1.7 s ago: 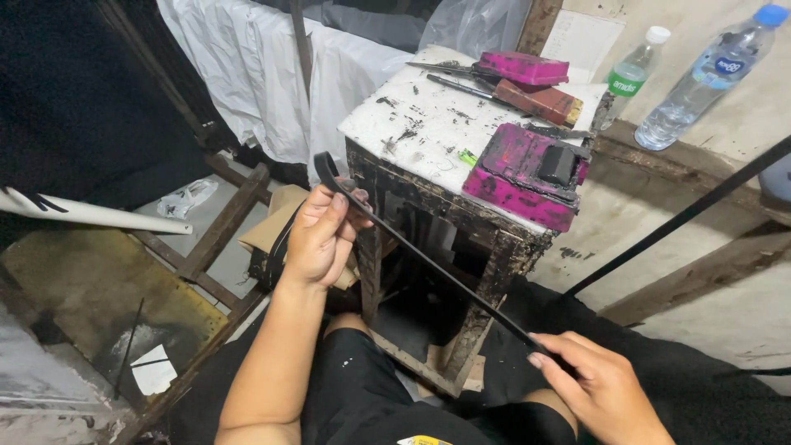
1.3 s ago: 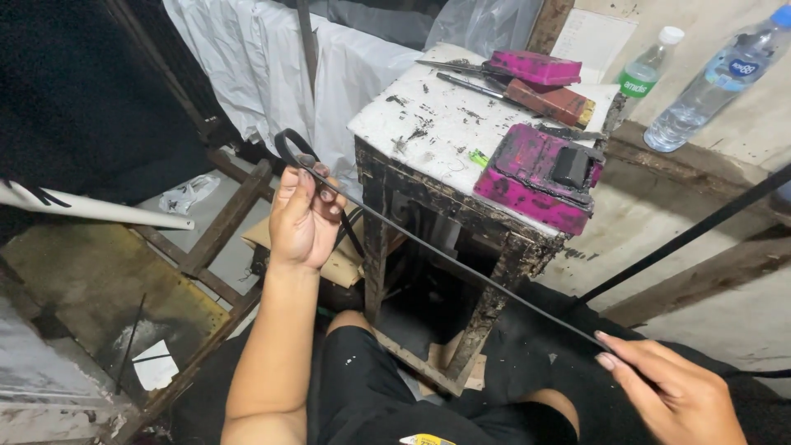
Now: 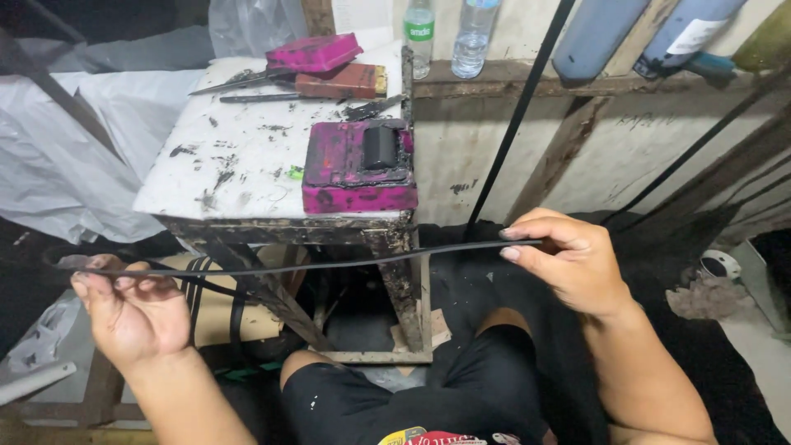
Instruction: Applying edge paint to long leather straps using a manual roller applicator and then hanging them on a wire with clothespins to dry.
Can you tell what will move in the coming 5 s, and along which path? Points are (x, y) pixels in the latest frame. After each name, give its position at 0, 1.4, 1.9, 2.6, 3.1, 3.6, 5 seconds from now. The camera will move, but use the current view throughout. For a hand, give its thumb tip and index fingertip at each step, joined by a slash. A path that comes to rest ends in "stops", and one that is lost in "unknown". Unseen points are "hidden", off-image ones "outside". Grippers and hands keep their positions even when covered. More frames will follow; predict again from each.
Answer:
long black leather strap: (284, 268) (276, 294) (207, 346) (272, 392) (301, 225) (286, 370) (294, 191)
left hand: (87, 278)/(85, 275) outside/(1, 261) (5, 275)/(31, 263) (221, 254)/(229, 247) (267, 259)/(274, 260) (105, 304)/(187, 297) (130, 238)/(125, 215)

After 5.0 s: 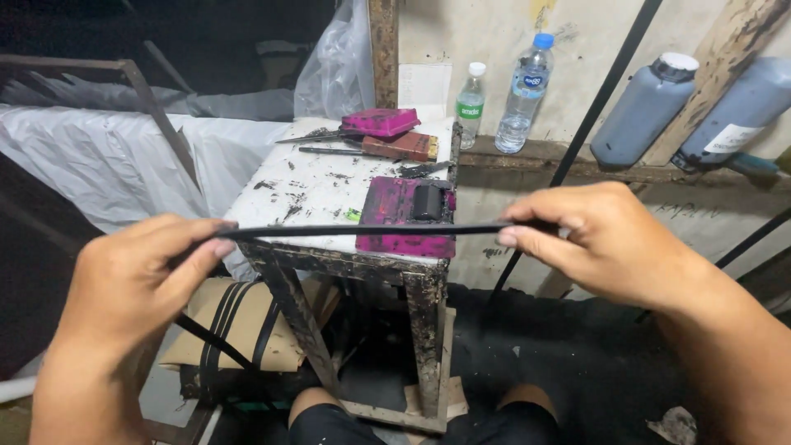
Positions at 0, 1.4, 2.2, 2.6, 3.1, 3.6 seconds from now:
long black leather strap: (358, 230) (385, 181) (388, 190) (409, 192) (427, 193) (443, 197)
left hand: (226, 249)/(226, 231) (356, 179)/(357, 174) (359, 191)/(364, 185) (383, 194)/(390, 188) (402, 196)/(407, 190) (407, 201)/(406, 198)
right hand: (505, 245)/(493, 231) (418, 179)/(409, 174) (424, 189)/(415, 187) (450, 190)/(440, 188) (478, 190)/(472, 191) (523, 196)/(521, 195)

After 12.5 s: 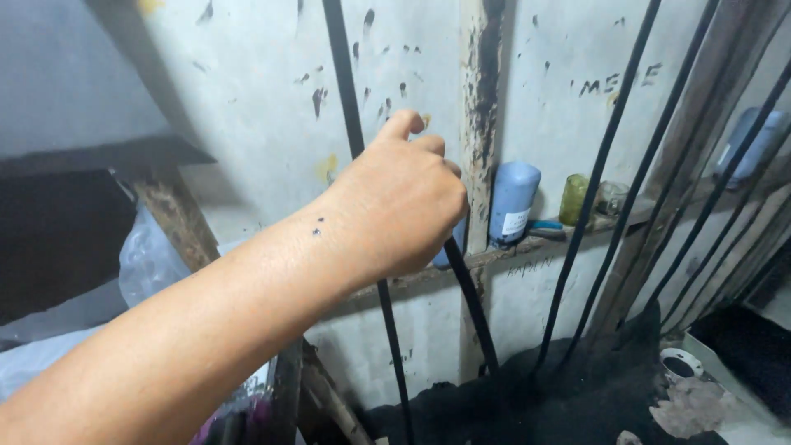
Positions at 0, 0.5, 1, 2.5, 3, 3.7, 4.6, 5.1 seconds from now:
long black leather strap: (472, 303) (544, 202) (564, 188) (547, 143) (546, 110) (563, 63) (579, 60) (596, 54)
left hand: (423, 214)/(417, 227) (485, 97)/(473, 111) (544, 98)/(539, 103) outside outside outside outside outside

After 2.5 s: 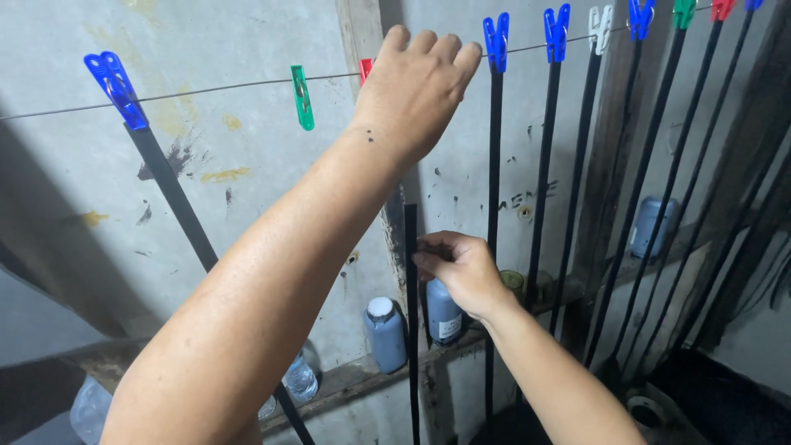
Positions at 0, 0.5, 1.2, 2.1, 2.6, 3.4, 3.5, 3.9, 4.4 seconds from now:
long black leather strap: (413, 328) (410, 301) (416, 268) (426, 270) (433, 271) (445, 265) (445, 267) stops
red plastic clothespin: hidden (428, 41) (421, 70) (425, 74) (425, 75) (441, 68) (442, 68) (443, 65) (440, 54)
left hand: (450, 88)/(461, 57) (440, 67)/(418, 53) (424, 37)/(403, 59) (436, 44)/(411, 63) (435, 43)/(408, 67) (451, 36)/(428, 59) (450, 35)/(428, 55) (452, 31)/(420, 58) (408, 62)/(389, 36)
right hand: (415, 257)/(415, 245) (414, 207)/(415, 196) (419, 166)/(419, 156) (426, 150)/(424, 139) (433, 162)/(425, 149) (446, 289)/(440, 263) (447, 294)/(439, 269) (449, 317)/(436, 292) (453, 335)/(448, 302)

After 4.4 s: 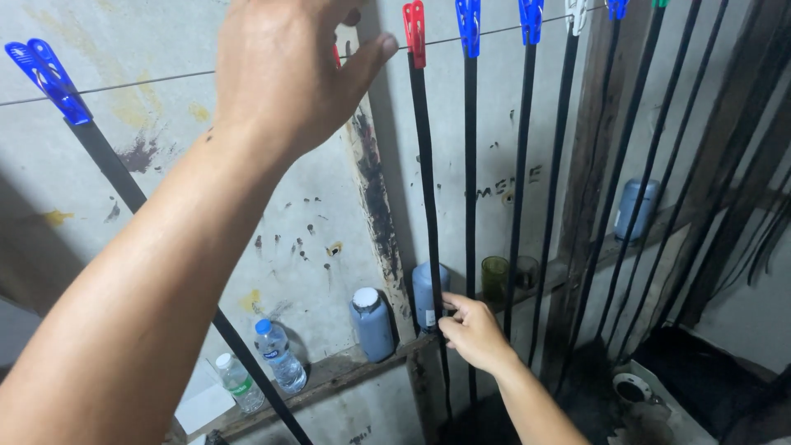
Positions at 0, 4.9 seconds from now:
long black leather strap: (434, 260) (472, 324)
left hand: (383, 44)/(361, 16) outside
right hand: (441, 321)/(436, 289) outside

